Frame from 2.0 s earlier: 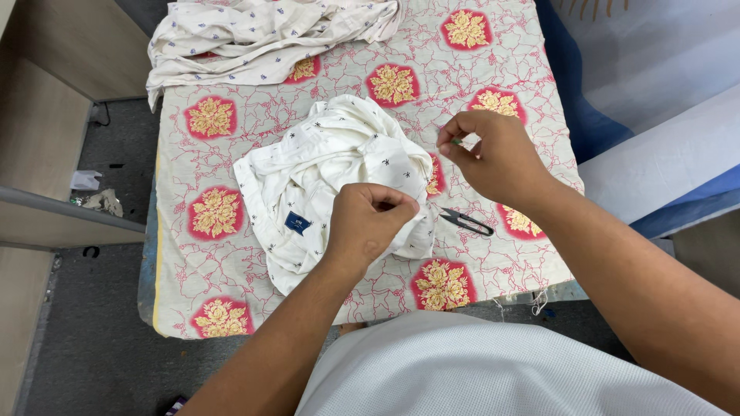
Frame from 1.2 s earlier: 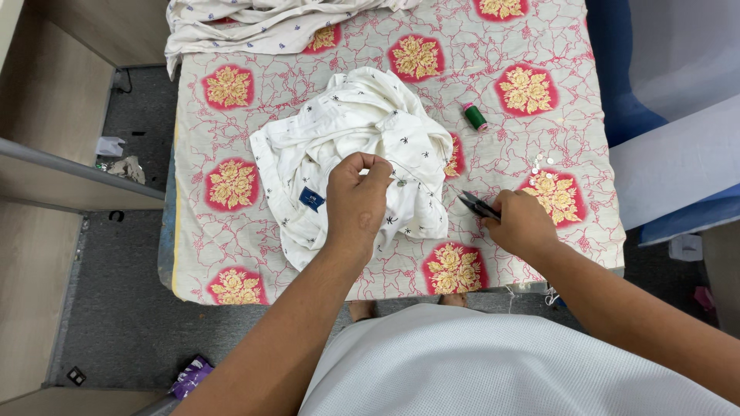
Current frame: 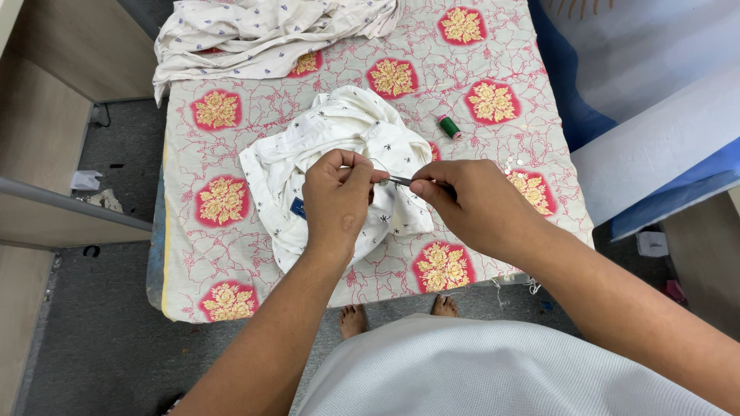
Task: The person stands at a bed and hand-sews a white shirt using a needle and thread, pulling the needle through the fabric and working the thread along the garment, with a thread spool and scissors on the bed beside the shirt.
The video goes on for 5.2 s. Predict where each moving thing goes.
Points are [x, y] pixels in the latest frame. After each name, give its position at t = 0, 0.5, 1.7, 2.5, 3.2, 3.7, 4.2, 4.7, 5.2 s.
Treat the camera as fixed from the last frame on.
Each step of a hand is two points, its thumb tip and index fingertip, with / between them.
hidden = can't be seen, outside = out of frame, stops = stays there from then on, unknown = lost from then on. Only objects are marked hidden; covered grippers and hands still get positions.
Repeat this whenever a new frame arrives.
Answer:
black thread snips: [409, 183] [407, 184] hidden [468, 201] stops
length of dark green thread: [383, 179] [385, 181] [385, 191] [403, 166] [396, 150] [391, 127] [397, 129] [405, 133] [400, 156]
left hand: [368, 162]/[372, 170] [375, 167]/[380, 172] [379, 173]/[381, 180] [349, 173]/[351, 179] [259, 169]/[266, 172] [223, 154]/[231, 156] [230, 151]/[239, 150] [236, 146]/[241, 149] [306, 138]/[308, 142]
right hand: [414, 189]/[418, 192] [407, 190]/[415, 191] [433, 181]/[436, 155] [459, 166]/[453, 167] [561, 140]/[554, 147] [584, 99]/[583, 122] [613, 79]/[601, 94] [626, 75]/[610, 98] [495, 154]/[499, 153]

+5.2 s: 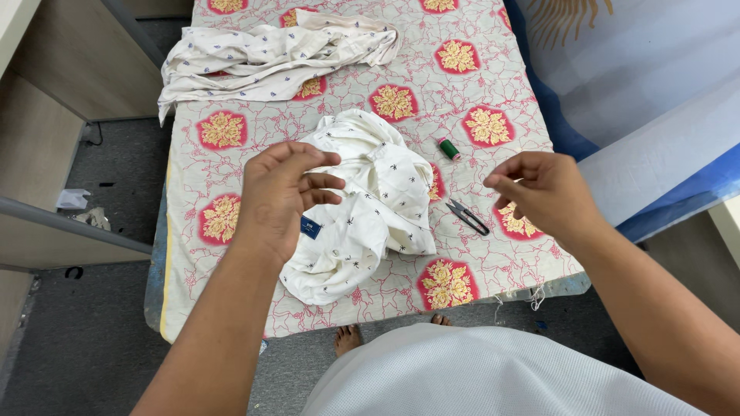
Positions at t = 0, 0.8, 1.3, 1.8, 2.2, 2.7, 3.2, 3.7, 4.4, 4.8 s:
length of dark green thread: [405, 176] [425, 186] [432, 193] [445, 200] [456, 212] [457, 193] [448, 188] [438, 198] [437, 206] [446, 211]
left hand: [316, 157]/[318, 162] [409, 188]/[407, 204] [418, 183]/[413, 210] [431, 199]/[434, 211] [438, 215]/[439, 218] [398, 184]/[396, 208] [328, 175]/[330, 183] [309, 168]/[311, 173] [314, 159]/[316, 163] [332, 163]/[331, 168]
right hand: [493, 174]/[496, 173] [442, 183]/[441, 189] [452, 191]/[450, 197] [464, 197]/[460, 201] [476, 204]/[472, 206] [521, 201]/[515, 207] [579, 200]/[572, 211] [579, 224]/[572, 234] [567, 256]/[564, 261] [573, 258]/[571, 264]

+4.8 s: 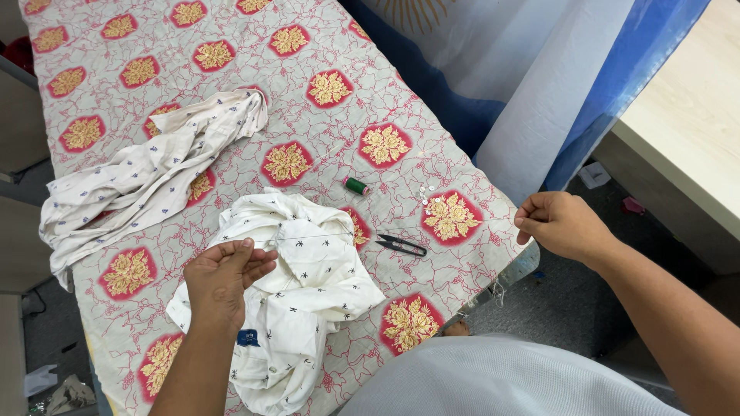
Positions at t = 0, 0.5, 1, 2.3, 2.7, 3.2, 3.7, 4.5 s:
length of dark green thread: [382, 233] [345, 238] [346, 263] [337, 290] [335, 290] [334, 283] [336, 265] [322, 266]
left hand: [249, 241]/[252, 245] [281, 243]/[285, 249] [295, 270]/[297, 277] [325, 294]/[326, 296] [323, 292]/[322, 297] [323, 288]/[324, 293] [327, 266]/[338, 270] [313, 258]/[322, 261]
right hand: [517, 221]/[519, 226] [518, 183]/[498, 184] [476, 206]/[479, 209] [429, 202]/[425, 192] [428, 202]/[420, 198] [425, 206]/[424, 200] [343, 266]/[346, 256] [328, 276]/[331, 263]

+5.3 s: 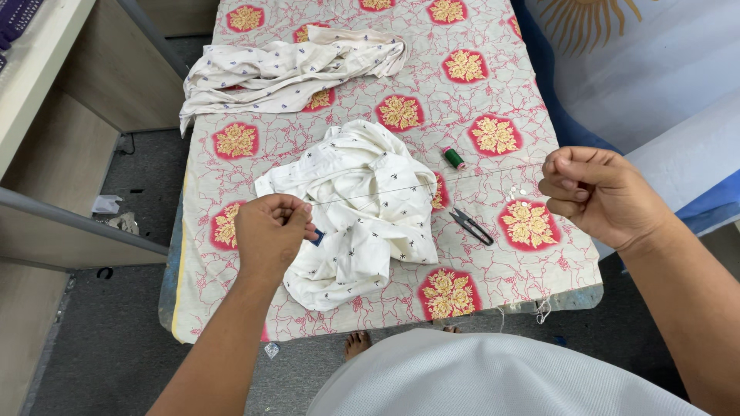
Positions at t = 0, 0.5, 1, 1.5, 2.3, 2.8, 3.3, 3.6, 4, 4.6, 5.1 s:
length of dark green thread: [425, 185] [420, 185] [393, 203] [399, 199] [410, 202] [412, 196] [413, 195] [415, 196] [408, 197] [419, 203] [434, 206]
sewing needle: hidden hidden hidden [415, 200] [416, 206] [416, 201] [417, 202] [418, 203] [415, 206] [419, 208] [441, 231]
left hand: [310, 205]/[310, 209] [279, 216]/[281, 221] [341, 202]/[341, 205] [385, 193]/[388, 194] [401, 197]/[405, 190] [405, 195]/[405, 187] [408, 193]/[407, 187] [405, 196]/[407, 190] [402, 193]/[400, 186] [409, 197]/[410, 193] [431, 212]/[432, 201]
right hand: [564, 158]/[559, 173] [592, 144]/[592, 160] [508, 164]/[500, 163] [426, 212]/[411, 205] [429, 215]/[419, 213] [430, 217]/[420, 213] [420, 215]/[419, 225] [418, 211]/[417, 223] [429, 211]/[418, 212] [429, 209]/[430, 201] [439, 186]/[422, 190]

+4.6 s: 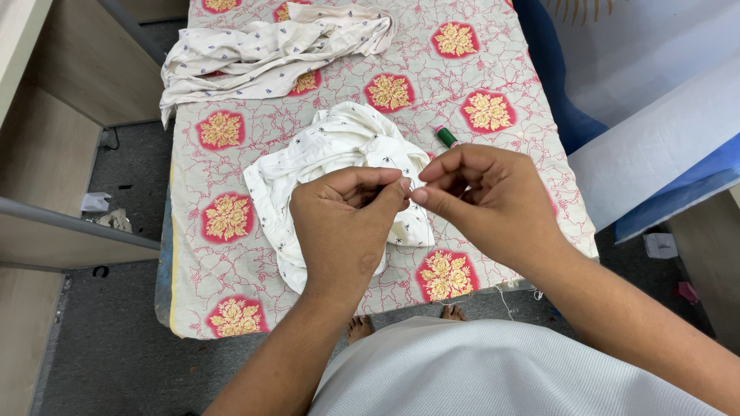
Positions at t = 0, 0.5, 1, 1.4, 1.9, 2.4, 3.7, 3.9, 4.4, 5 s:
length of dark green thread: [412, 185] [428, 187] [443, 162] [432, 171] [407, 184] [398, 181] [404, 180] [404, 176] [415, 180] [414, 189]
sewing needle: [413, 191] [436, 213] [481, 141] [514, 169] hidden hidden hidden hidden hidden hidden
left hand: [402, 180]/[402, 175] [425, 195]/[425, 183] [405, 188]/[404, 180] [375, 170]/[372, 163] [374, 173]/[371, 166] [384, 179]/[381, 175] [398, 164]/[395, 188] [394, 175]/[386, 211] [401, 188]/[405, 193] [383, 195]/[383, 198]
right hand: [423, 191]/[423, 183] [433, 167]/[415, 172] [497, 123]/[486, 130] [533, 154]/[518, 160] [490, 178]/[504, 165] [404, 193]/[391, 187] [417, 181]/[415, 186] [417, 179]/[414, 184] [429, 170]/[425, 176] [439, 176]/[438, 181]

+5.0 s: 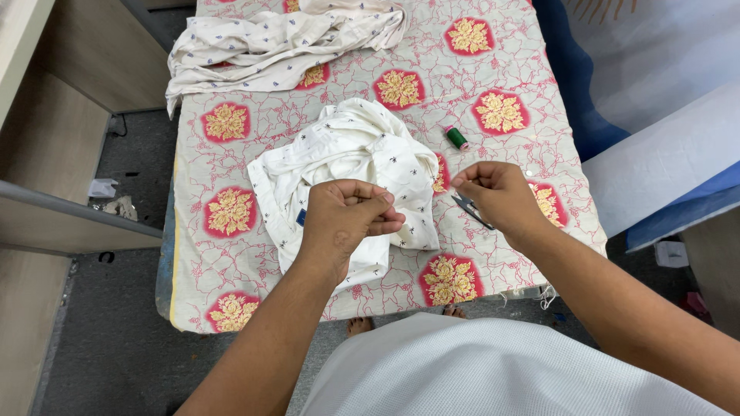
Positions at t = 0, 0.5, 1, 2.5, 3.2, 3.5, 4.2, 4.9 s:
length of dark green thread: [422, 191] [449, 235] [467, 245] [448, 264] [451, 297] [455, 280] [509, 237] [512, 224]
left hand: [390, 196]/[390, 199] [408, 233]/[402, 241] [417, 260]/[411, 255] [392, 282]/[395, 282] [380, 325]/[371, 320] [395, 297]/[392, 299] [489, 240]/[486, 238] [478, 243]/[482, 241]
right hand: [448, 178]/[448, 183] [476, 228]/[477, 232] [511, 227]/[513, 230] [494, 242]/[493, 245] [517, 262]/[522, 271] [511, 253]/[514, 260] [520, 224]/[523, 232] [529, 214]/[528, 220]

